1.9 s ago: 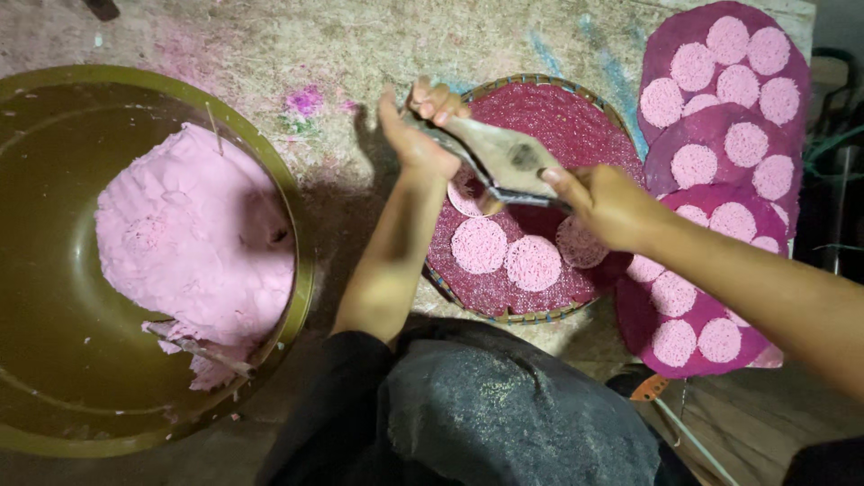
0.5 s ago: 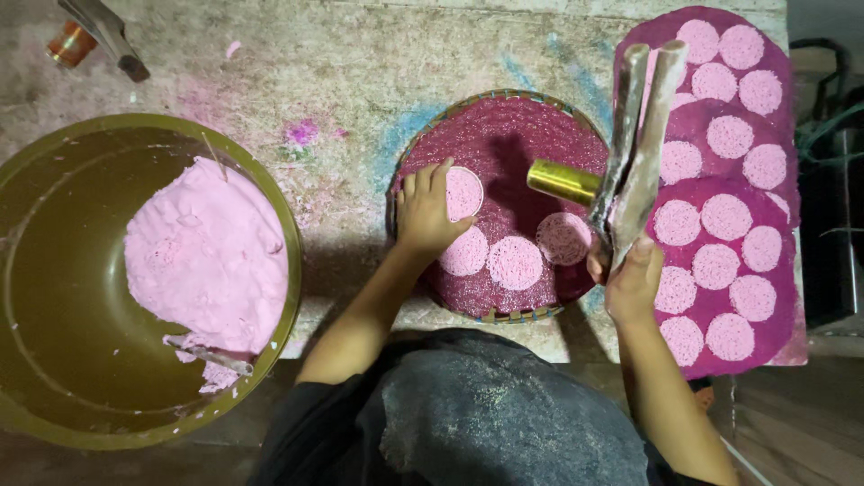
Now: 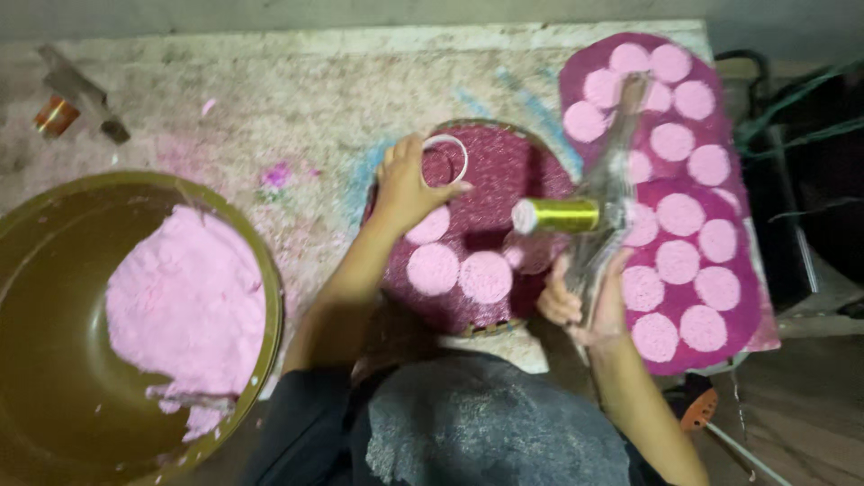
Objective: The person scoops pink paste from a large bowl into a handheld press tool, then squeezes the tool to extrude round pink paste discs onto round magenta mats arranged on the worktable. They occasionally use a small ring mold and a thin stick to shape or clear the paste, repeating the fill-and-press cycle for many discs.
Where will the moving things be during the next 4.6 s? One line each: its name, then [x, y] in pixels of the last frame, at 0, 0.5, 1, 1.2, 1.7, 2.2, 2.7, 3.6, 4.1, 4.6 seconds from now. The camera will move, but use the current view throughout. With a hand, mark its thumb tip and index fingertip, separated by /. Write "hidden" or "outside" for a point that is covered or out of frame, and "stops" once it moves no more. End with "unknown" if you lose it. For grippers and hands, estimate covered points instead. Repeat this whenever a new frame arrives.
wooden hand press with brass nozzle: [605, 213] [554, 234] [546, 244] [534, 250] [436, 275] outside [167, 414] [128, 389] [115, 444] [94, 414]
small white ring mold: [443, 161] [463, 185] stops
left hand: [472, 193]/[436, 127] [555, 311]/[586, 268] [554, 343]/[577, 331] [551, 353]/[568, 340] [398, 405]/[374, 375] [254, 482]/[259, 440] [137, 443]/[168, 412] [204, 397]/[150, 356] [119, 427]/[21, 444] [103, 415]/[89, 395]
right hand: [627, 253]/[564, 277] [564, 270]/[548, 325] [563, 277]/[543, 333] [552, 275]/[537, 333] [490, 285]/[452, 333] outside/[289, 436] [257, 327]/[242, 323] [253, 363]/[205, 398] [288, 345]/[288, 322] [283, 325]/[265, 301]

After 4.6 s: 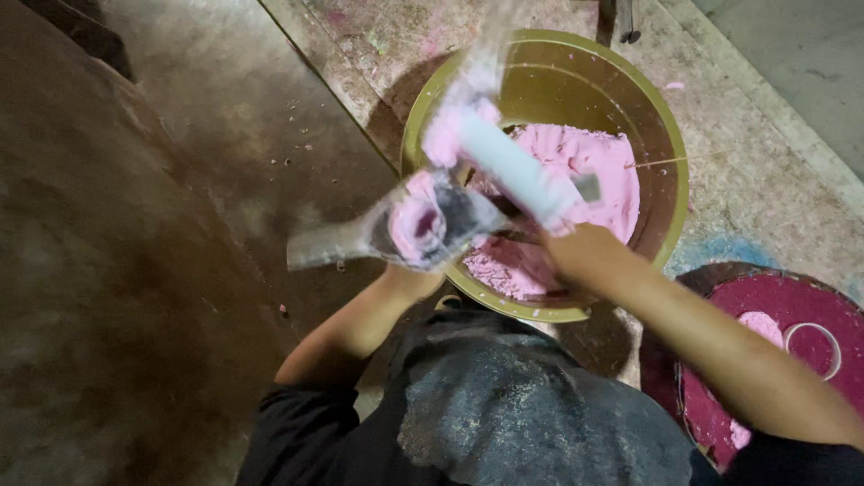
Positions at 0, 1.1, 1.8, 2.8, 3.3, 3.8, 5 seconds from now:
wooden hand press with brass nozzle: [445, 196] [430, 104] [494, 179] [518, 178] [490, 176] [402, 66] [799, 447]
flat thin scraping stick: hidden [606, 283] [592, 234] [572, 210] [539, 201] [494, 211] [496, 241]
left hand: [460, 206]/[448, 180] [442, 137]/[463, 106] [502, 200]/[496, 166] [503, 178]/[503, 121] [480, 196]/[489, 142] [433, 125]/[436, 102] [749, 449]/[767, 431]
right hand: [541, 268]/[544, 239] [655, 297]/[627, 287] [646, 276]/[624, 236] [589, 231]/[585, 216] [601, 241]/[587, 210] [580, 237]/[567, 174] outside/[782, 465]

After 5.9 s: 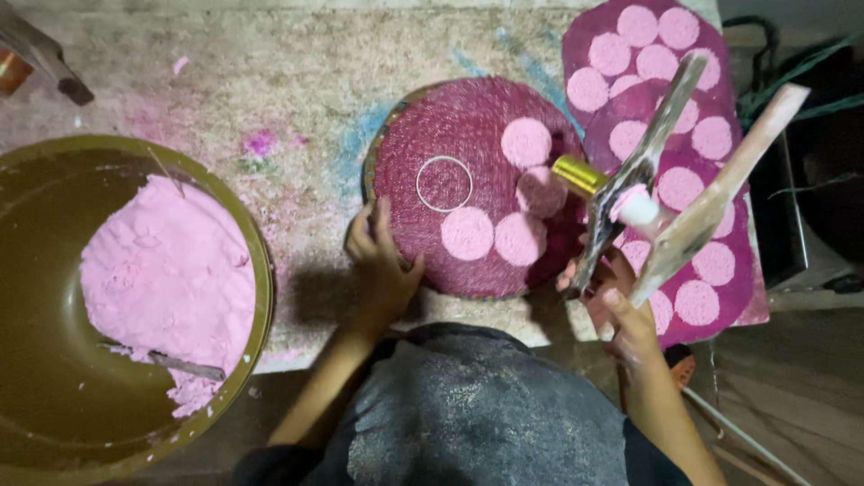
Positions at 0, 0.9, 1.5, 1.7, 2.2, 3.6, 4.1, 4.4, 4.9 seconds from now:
wooden hand press with brass nozzle: [645, 213] [515, 227] [446, 182] [435, 187] [440, 171] [560, 142] [687, 186] [693, 210] [534, 181]
small white ring mold: [444, 184] [444, 184] [444, 184] [444, 184] [444, 184] [422, 208] [441, 170] [478, 177] [485, 182]
left hand: [417, 256]/[383, 207] [388, 188]/[407, 161] [317, 120]/[336, 118] [304, 133]/[330, 131] [325, 100]/[341, 111] [431, 233]/[412, 159] [445, 205]/[420, 117] [481, 210]/[477, 120] [416, 77]/[483, 88]
right hand: [611, 294]/[586, 241] [578, 279]/[526, 270] [511, 186]/[516, 237] [490, 195]/[514, 249] [489, 189]/[504, 207] [615, 196]/[553, 199] [723, 252]/[643, 218] [727, 280]/[658, 229] [591, 192]/[581, 247]

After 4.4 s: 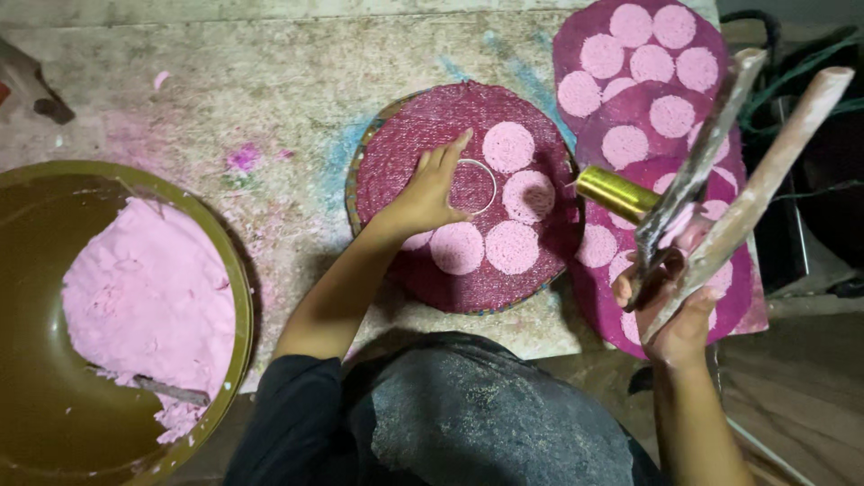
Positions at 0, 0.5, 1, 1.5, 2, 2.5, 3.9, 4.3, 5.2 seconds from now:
wooden hand press with brass nozzle: [686, 223] [522, 194] [489, 179] [475, 160] [490, 157] [511, 143] [650, 228] [654, 232] [628, 230]
small white ring mold: [467, 188] [472, 195] [472, 195] [472, 195] [472, 195] [472, 195] [472, 195] [470, 193] [420, 148]
left hand: [472, 220]/[465, 128] [397, 90]/[467, 100] [377, 112]/[409, 133] [364, 88]/[398, 113] [387, 82]/[419, 102] [433, 112]/[462, 134] [493, 220]/[508, 214] [458, 215]/[465, 149] [455, 209]/[443, 106]
right hand: [719, 298]/[651, 241] [582, 204]/[573, 258] [531, 185]/[556, 223] [511, 178]/[525, 192] [533, 168]/[548, 183] [554, 166]/[560, 194] [668, 278]/[614, 281] [670, 282]/[616, 283] [615, 283]/[590, 283]

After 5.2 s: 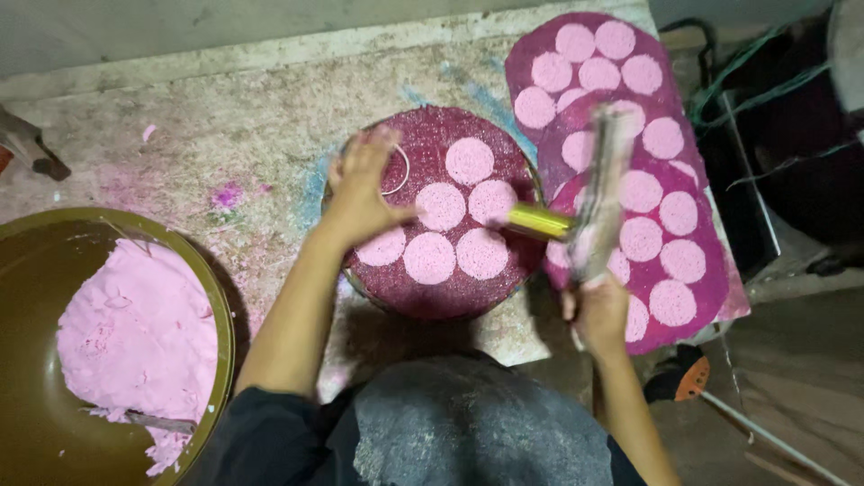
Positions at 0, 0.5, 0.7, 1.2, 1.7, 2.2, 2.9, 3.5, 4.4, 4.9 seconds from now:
wooden hand press with brass nozzle: [594, 227] [397, 426] [385, 475] [215, 396] [141, 411] [118, 406] [102, 448] [72, 457] [41, 458] [109, 386]
flat thin scraping stick: [146, 420] [146, 420] [146, 420] [146, 420] [146, 420] hidden hidden hidden [174, 446] [52, 426]
left hand: [426, 223]/[402, 129] [396, 432]/[423, 403] [343, 459]/[359, 434] [219, 444]/[254, 417] [219, 418]/[232, 411] [193, 413]/[192, 390] [96, 431]/outside [47, 458]/[9, 442] [67, 426]/outside [136, 392]/[67, 369]
right hand: [587, 279]/[568, 283] [465, 420]/[450, 354] [426, 479]/[443, 416] [271, 286]/[245, 295] [189, 446]/[158, 450] [161, 387]/[138, 389] [267, 293]/[247, 276] [227, 364]/[225, 355] [290, 363]/[252, 377] [197, 331]/[191, 320]

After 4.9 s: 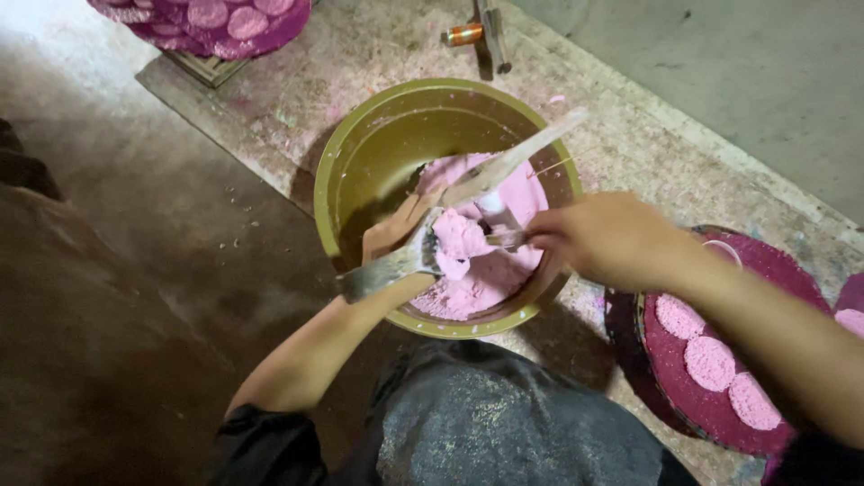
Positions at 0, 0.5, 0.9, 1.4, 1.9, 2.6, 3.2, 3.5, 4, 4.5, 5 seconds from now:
wooden hand press with brass nozzle: [445, 229] [404, 188] [401, 176] [417, 193] [441, 206] [439, 219] [429, 211] [412, 204] [388, 170] [352, 138] [568, 324]
flat thin scraping stick: [502, 239] [447, 176] [476, 192] [499, 235] [480, 210] [458, 234] [462, 227] [467, 214] [452, 186] [430, 277] [468, 283]
left hand: [453, 249]/[439, 197] [427, 213]/[412, 185] [423, 201]/[411, 165] [418, 196]/[405, 151] [437, 217]/[426, 170] [455, 242]/[457, 198] [445, 233]/[436, 188] [426, 218]/[419, 166] [419, 193]/[392, 154] [382, 190]/[382, 170] [563, 347]/[569, 327]
right hand: [550, 255]/[532, 241] [532, 242]/[510, 198] [515, 246]/[501, 219] [535, 238]/[536, 250] [488, 231]/[499, 229] [494, 249]/[491, 232] [516, 239]/[501, 216] [546, 240]/[541, 222] [501, 227]/[495, 201] [481, 264]/[468, 227] [678, 370]/[717, 324]

